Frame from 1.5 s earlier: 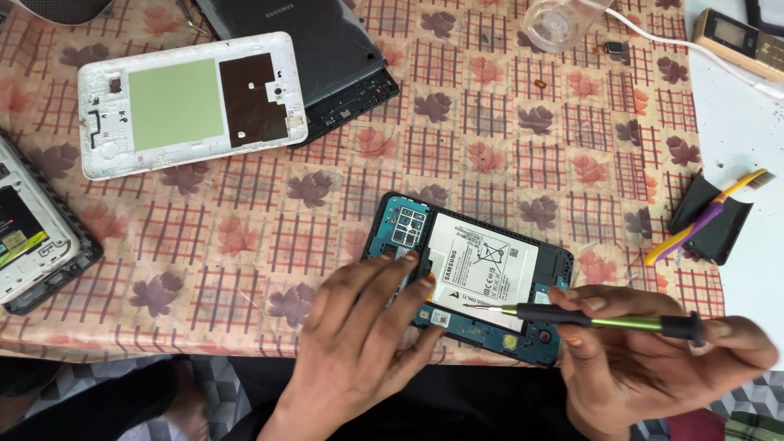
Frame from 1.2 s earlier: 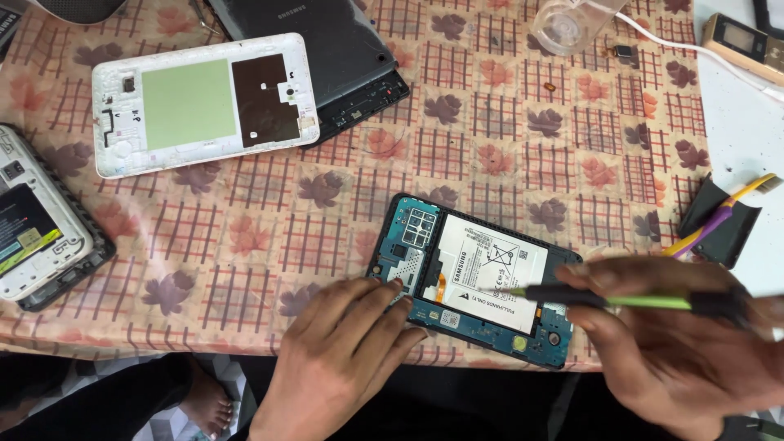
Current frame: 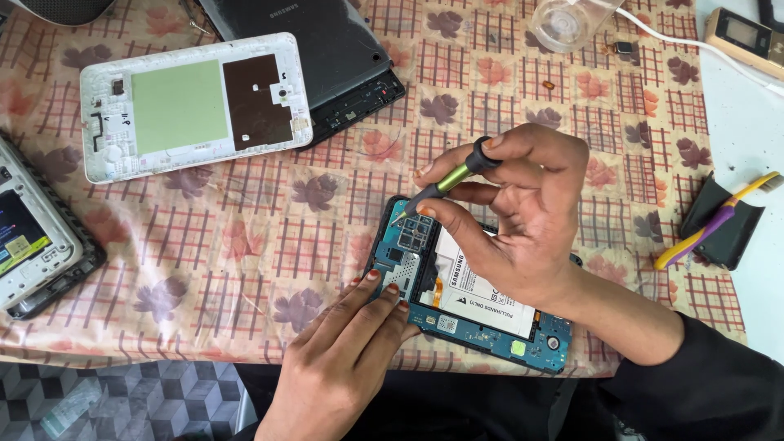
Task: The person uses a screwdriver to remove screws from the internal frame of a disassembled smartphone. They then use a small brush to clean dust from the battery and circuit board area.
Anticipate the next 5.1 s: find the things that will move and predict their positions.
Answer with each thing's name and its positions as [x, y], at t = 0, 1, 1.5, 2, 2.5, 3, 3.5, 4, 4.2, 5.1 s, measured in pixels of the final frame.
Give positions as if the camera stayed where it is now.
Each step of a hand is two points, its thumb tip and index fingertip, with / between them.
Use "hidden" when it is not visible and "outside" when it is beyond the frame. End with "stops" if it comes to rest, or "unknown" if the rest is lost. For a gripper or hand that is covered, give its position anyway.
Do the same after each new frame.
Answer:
green and black precision screwdriver: [446, 184] [443, 186] [445, 179] [454, 180] [459, 182] [447, 219] [451, 227] [453, 239] [454, 240] [458, 182]
left hand: [407, 327]/[396, 311] [404, 329]/[396, 314] [404, 329]/[396, 314] [406, 335]/[399, 315] [414, 339]/[400, 317] [390, 295]/[377, 275] [389, 295]/[381, 286] [389, 296]/[383, 282] [389, 296]/[383, 282] [411, 306]/[395, 291]
right hand: [436, 200]/[496, 146] [435, 198]/[493, 144] [439, 194]/[492, 138] [446, 193]/[507, 136] [452, 196]/[511, 140] [444, 236]/[493, 160] [448, 241]/[501, 168] [450, 249]/[507, 179] [451, 255]/[512, 183] [457, 196]/[509, 136]

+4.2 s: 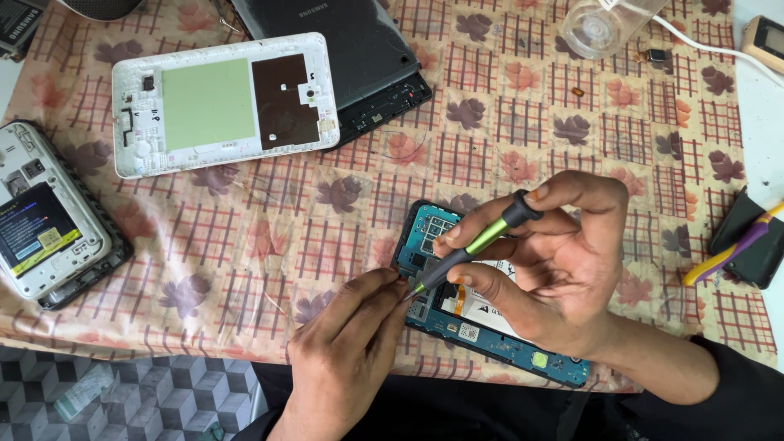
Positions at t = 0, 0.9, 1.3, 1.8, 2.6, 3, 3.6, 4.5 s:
green and black precision screwdriver: [474, 247] [480, 189] [474, 187] [467, 191] [451, 175] [437, 177] [451, 183] [446, 197]
left hand: [404, 299]/[398, 285] [425, 310]/[410, 294] [430, 311]/[412, 295] [430, 311]/[413, 295] [424, 307]/[415, 295] [419, 304]/[414, 290] stops
right hand: [470, 261]/[537, 192] [478, 202]/[537, 145] [472, 203]/[524, 148] [466, 207]/[516, 154] [448, 187]/[485, 142] [424, 180]/[461, 128] [418, 199]/[460, 137] [413, 206]/[457, 151]

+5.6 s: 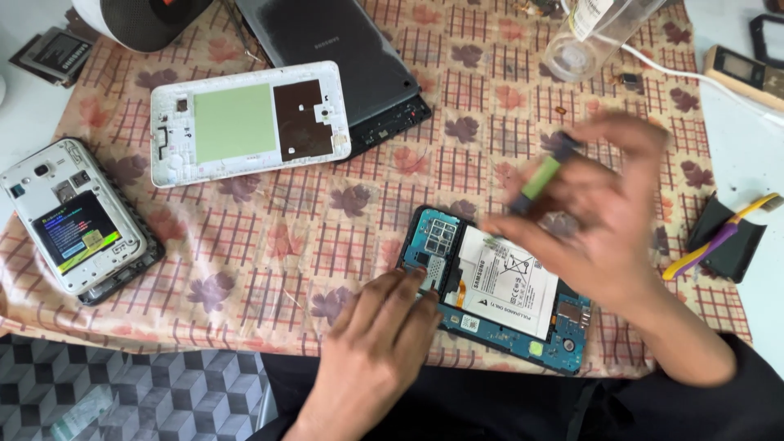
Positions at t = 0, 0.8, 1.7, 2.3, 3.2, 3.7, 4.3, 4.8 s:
green and black precision screwdriver: [532, 191] [665, 308] [660, 323] [655, 325] [660, 326] [643, 307] [639, 314] [640, 303]
left hand: [424, 317]/[423, 303] [485, 384]/[503, 350] [481, 382]/[500, 350] [480, 381]/[498, 352] [474, 381]/[495, 350] [519, 407]/[524, 357] [537, 396]/[533, 342] [539, 395]/[534, 342]
right hand: [505, 208]/[580, 132] [639, 308]/[743, 299] [622, 324]/[728, 328] [622, 325]/[732, 326] [653, 333]/[709, 305] [631, 319]/[702, 288] [624, 328]/[693, 298] [621, 317]/[713, 287]

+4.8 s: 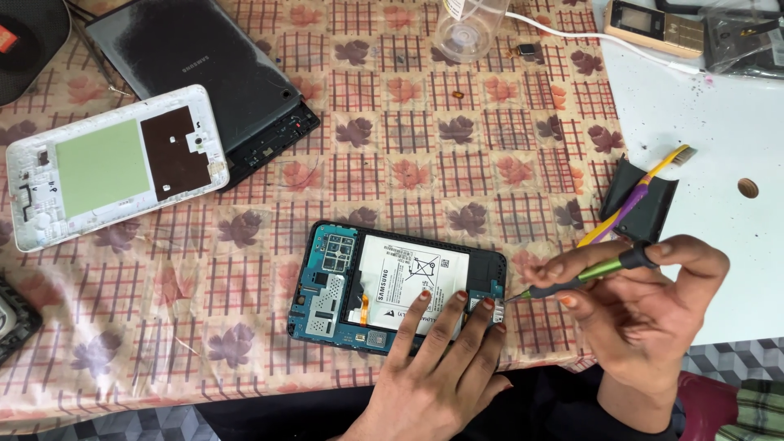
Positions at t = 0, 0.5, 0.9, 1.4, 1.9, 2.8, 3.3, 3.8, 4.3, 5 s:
green and black precision screwdriver: [586, 276] [599, 289] [595, 280] [622, 263] [620, 263] [591, 275] [614, 252] [435, 240] [381, 256] [386, 257]
left hand: [508, 384]/[495, 331] [509, 385]/[495, 332] [499, 346]/[493, 319] [496, 320]/[484, 306] [473, 308]/[484, 289] [439, 322]/[458, 297] [295, 325]/[295, 300] [316, 330]/[325, 303] [326, 329]/[340, 298] [326, 333]/[341, 300]
right hand: [572, 292]/[648, 249] [587, 302]/[672, 262] [582, 293]/[662, 255] [607, 275]/[702, 250] [600, 272]/[687, 248] [574, 288]/[657, 246] [597, 265]/[672, 211] [436, 261]/[473, 172] [377, 277]/[414, 204] [384, 286]/[420, 214]

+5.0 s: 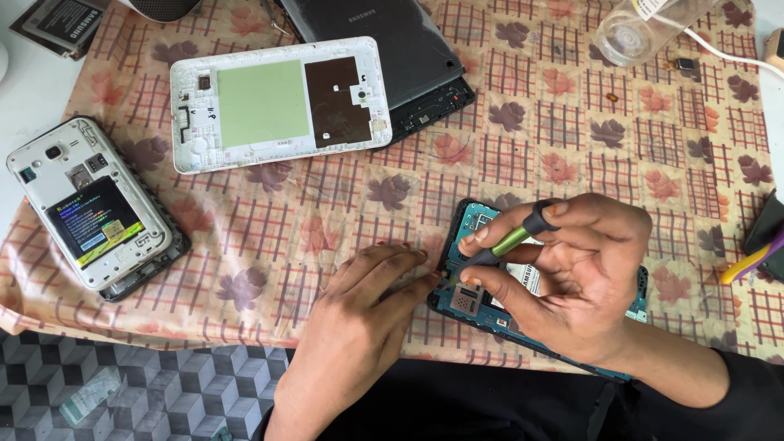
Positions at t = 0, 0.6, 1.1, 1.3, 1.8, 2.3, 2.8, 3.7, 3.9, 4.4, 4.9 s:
green and black precision screwdriver: [500, 247] [468, 290] [448, 276] [482, 271] [470, 261] [547, 146] [517, 178] [494, 175] [500, 172] [495, 184] [502, 177]
left hand: [405, 309]/[431, 280] [404, 310]/[423, 283] [404, 302]/[419, 280] [402, 305]/[422, 275] [404, 303]/[417, 284] [451, 313]/[441, 256] [470, 327]/[443, 248] [464, 316]/[442, 248] [464, 316]/[442, 247] stops
right hand: [484, 275]/[557, 212] [456, 328]/[482, 287] [454, 314]/[475, 285] [457, 304]/[512, 247] [443, 300]/[494, 238] [531, 160]/[615, 109] [492, 192]/[564, 145] [482, 199]/[525, 129] [482, 194]/[535, 125] [481, 206]/[540, 146] [491, 212]/[547, 141]

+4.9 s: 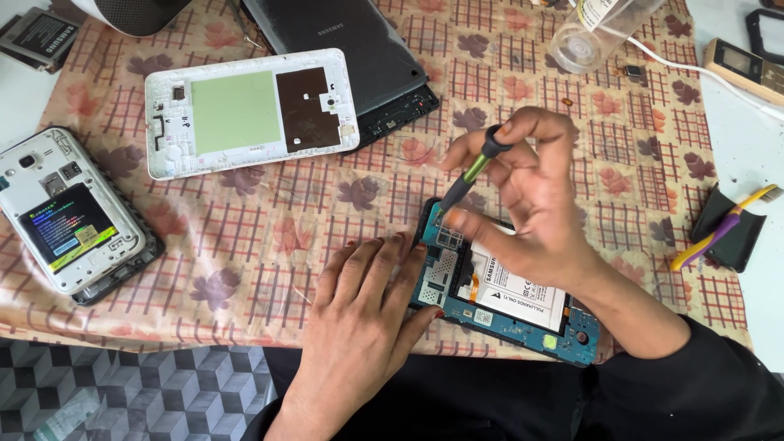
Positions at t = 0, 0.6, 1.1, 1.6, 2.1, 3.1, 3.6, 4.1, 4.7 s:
green and black precision screwdriver: [469, 176] [465, 180] [518, 149] [532, 136] [586, 156] [574, 191] [599, 203] [686, 306] [640, 303]
left hand: [436, 311]/[415, 247] [434, 309]/[415, 247] [410, 223]/[420, 215] [393, 224]/[396, 205] [458, 241]/[454, 228] [494, 235]/[492, 213] [508, 256]/[501, 206] [517, 384]/[530, 343] [515, 372]/[525, 337]
right hand: [461, 210]/[507, 140] [454, 205]/[502, 136] [504, 158]/[571, 113] [524, 150]/[602, 87] [576, 162]/[667, 107] [564, 202]/[640, 153] [595, 214]/[684, 162] [673, 307]/[698, 289] [635, 317]/[720, 295]

